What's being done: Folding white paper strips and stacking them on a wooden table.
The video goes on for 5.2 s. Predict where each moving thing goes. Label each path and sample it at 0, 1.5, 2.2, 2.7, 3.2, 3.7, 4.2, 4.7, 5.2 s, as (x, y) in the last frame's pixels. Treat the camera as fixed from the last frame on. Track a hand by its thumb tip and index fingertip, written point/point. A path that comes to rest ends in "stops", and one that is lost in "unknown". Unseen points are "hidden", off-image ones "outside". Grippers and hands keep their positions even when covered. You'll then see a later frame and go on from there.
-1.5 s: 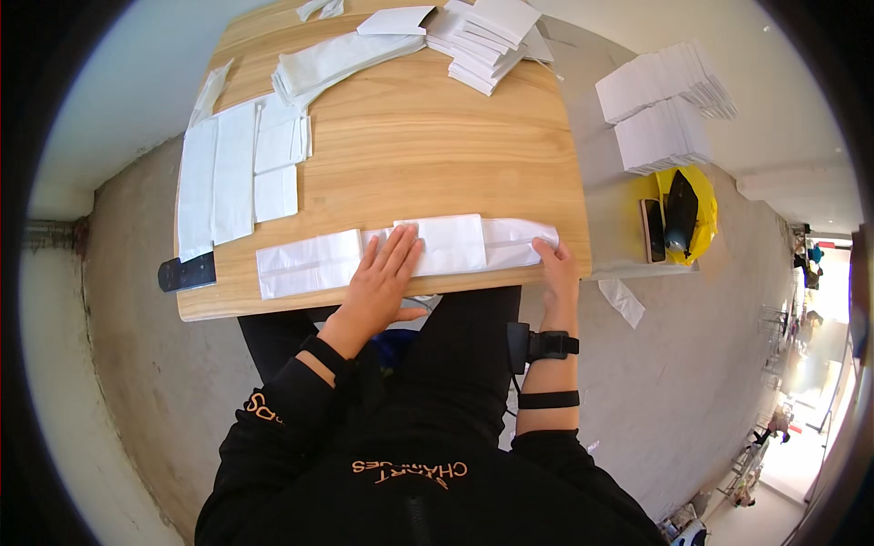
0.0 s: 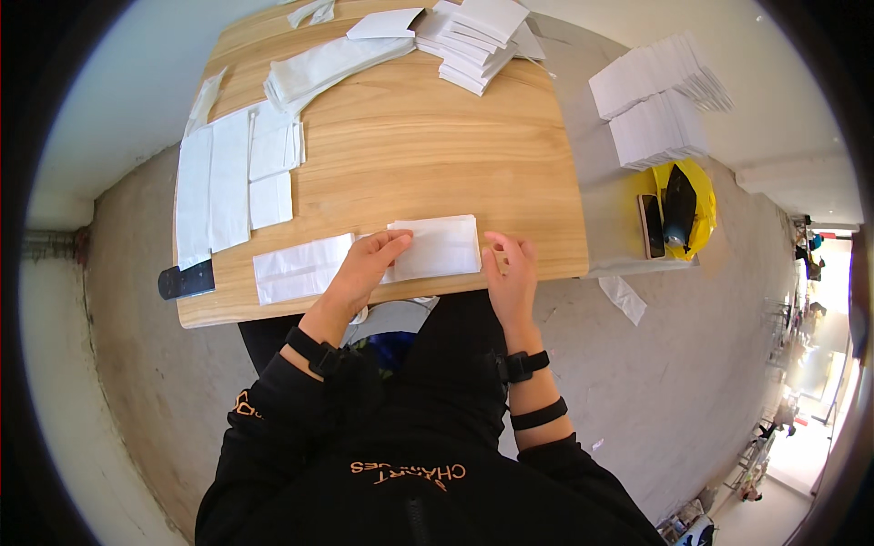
white paper strip bundle: (426, 248) (431, 247) (401, 253) (393, 250) (389, 255) (401, 249) (444, 240) stops
right hand: (485, 253)/(492, 238) (480, 248)/(483, 228) (442, 227)/(463, 200) (443, 224)/(470, 199) (379, 284)/(387, 244) (435, 228)/(444, 214) (517, 221)/(525, 211) (538, 243)/(540, 237) (541, 245)/(557, 233)

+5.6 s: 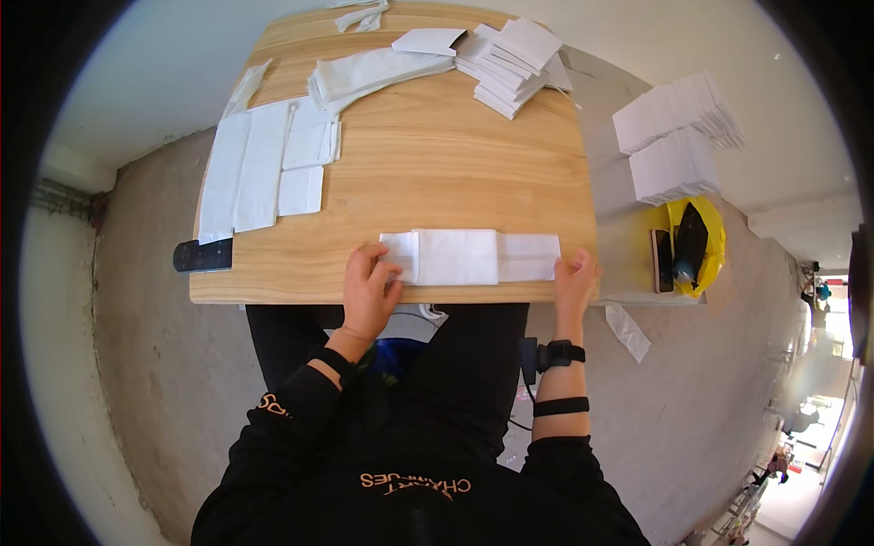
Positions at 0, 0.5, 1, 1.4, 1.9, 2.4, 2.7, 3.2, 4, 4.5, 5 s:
left hand: (393, 279)/(393, 271) (395, 278)/(393, 269) (350, 274)/(344, 271) (417, 269)/(408, 258) (454, 325)/(462, 280) (419, 290)/(410, 223) (421, 289)/(428, 221) (431, 295)/(437, 233) (428, 305)/(448, 246) (421, 297)/(448, 245) (449, 284)/(442, 243)
right hand: (561, 261)/(576, 249) (438, 257)/(432, 246) (424, 269)/(426, 241) (452, 246)/(456, 232) (478, 254)/(489, 236) (484, 253)/(499, 238) (483, 252)/(499, 236) (485, 253)/(502, 235) (482, 279)/(489, 259) (539, 266)/(560, 264) (496, 258)/(507, 254)

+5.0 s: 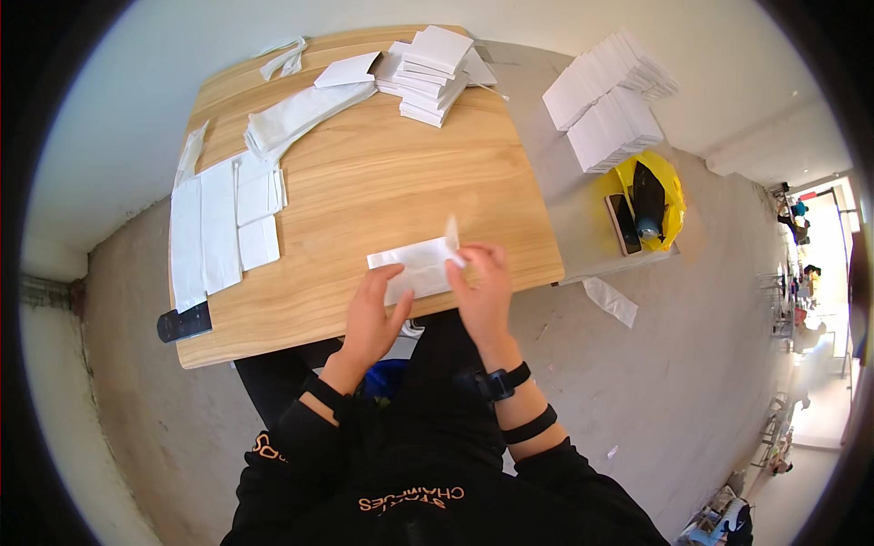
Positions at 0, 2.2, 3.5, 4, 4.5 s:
white paper strip bundle: (414, 269) (412, 272) (413, 272) (383, 332) (380, 372)
left hand: (414, 299)/(398, 262) (377, 286)/(366, 273) (389, 283)/(389, 270) (353, 339)/(358, 316) (366, 387)/(374, 352)
right hand: (451, 264)/(461, 257) (441, 271)/(442, 250) (432, 274)/(450, 243) (412, 333)/(401, 325) (412, 364)/(397, 353)

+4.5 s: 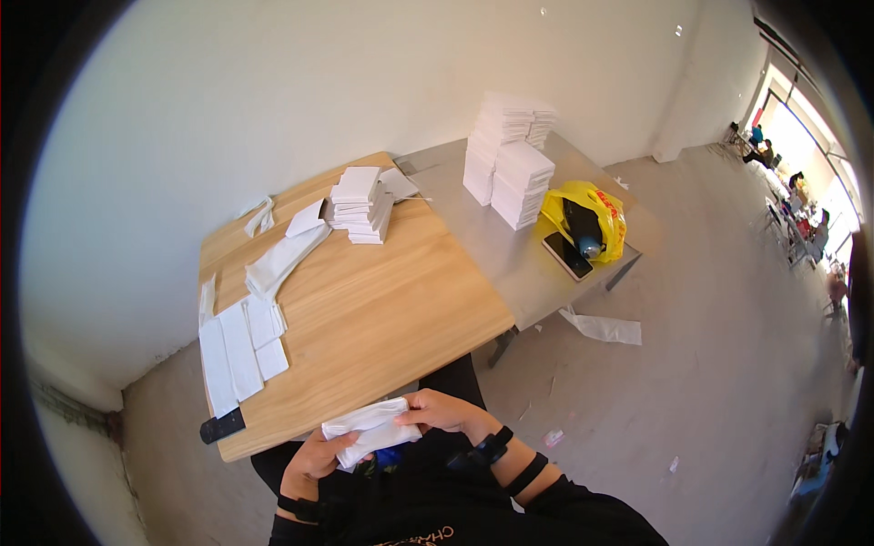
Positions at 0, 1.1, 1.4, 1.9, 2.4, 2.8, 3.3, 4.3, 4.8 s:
white paper strip bundle: (370, 430) (441, 396) (457, 388) (470, 394) (459, 379) (450, 364) (447, 369) (440, 377) (434, 378)
flat white cardboard box: (355, 184) (355, 184) (352, 186) (381, 250) (385, 363) (387, 367) stops
left hand: (357, 438)/(363, 415) (351, 271)/(324, 251) (365, 207)/(316, 193) (363, 290)/(344, 236) (386, 402)/(363, 344) (394, 398)/(379, 350) (391, 399)/(380, 351) (391, 396)/(388, 349) (391, 400)/(387, 353)
right hand: (394, 419)/(384, 416) (460, 396)/(454, 394) (474, 389)/(468, 387) (487, 392)/(481, 391) (478, 379)/(471, 373) (467, 367)/(463, 361) (463, 368)/(461, 363) (451, 372)/(445, 369) (441, 373)/(438, 368)

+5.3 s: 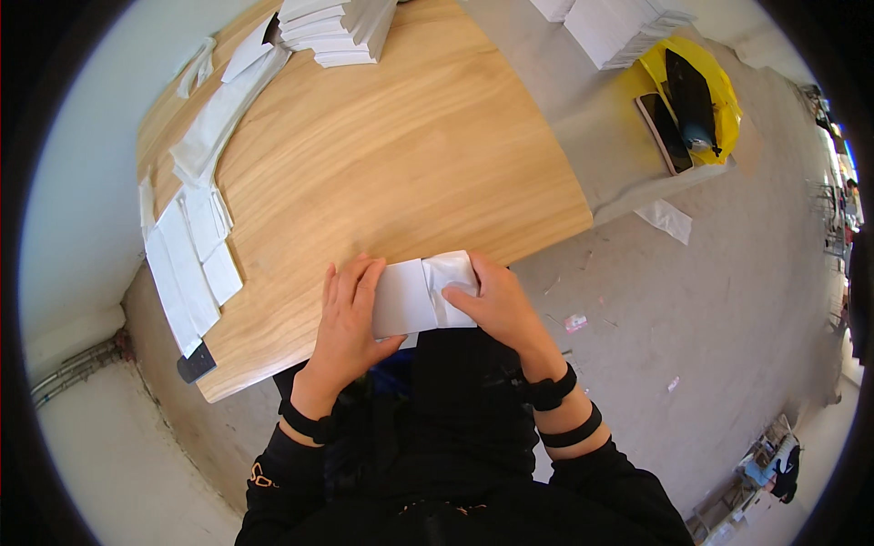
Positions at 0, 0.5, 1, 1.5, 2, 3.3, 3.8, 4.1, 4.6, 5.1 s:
white paper strip bundle: (447, 289) (437, 279) (429, 280) (411, 275) (336, 289) (317, 294) hidden hidden hidden hidden
flat white cardboard box: (393, 299) (383, 302) (387, 297) (382, 305) (336, 317) (319, 299) (310, 313) (310, 322) (322, 325) (317, 326)
left hand: (396, 330)/(380, 260) (390, 337)/(364, 266) (393, 329)/(365, 261) (391, 334)/(353, 270) (371, 341)/(288, 297) (285, 312)/(294, 293) (294, 326)/(292, 312) (300, 338)/(283, 316) (313, 337)/(294, 324) (307, 339)/(293, 327)
right hand: (449, 289)/(454, 270) (452, 276)/(460, 274) (440, 278)/(446, 276) (418, 290)/(426, 285) (359, 318)/(366, 286) (337, 272)/(324, 263) (336, 275)/(321, 273) (325, 313)/(317, 284) (331, 326)/(323, 303) (329, 325)/(320, 303)

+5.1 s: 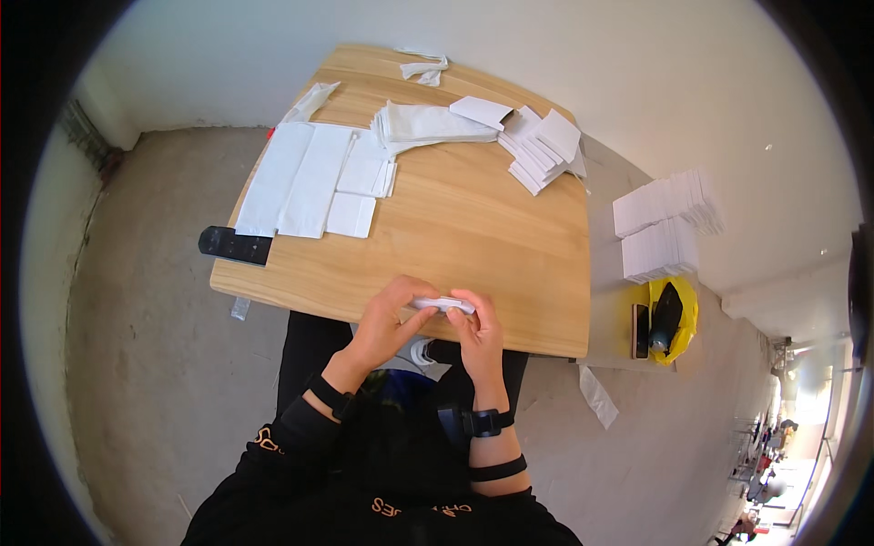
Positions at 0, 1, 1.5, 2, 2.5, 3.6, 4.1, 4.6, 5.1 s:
left hand: (430, 307)/(431, 292) (425, 302)/(430, 288) (422, 292)/(424, 281) (419, 297)/(421, 282) (407, 296)/(415, 282) (412, 298)/(415, 284) (412, 296)/(414, 283) (407, 300)/(413, 284) (408, 306)/(411, 288)

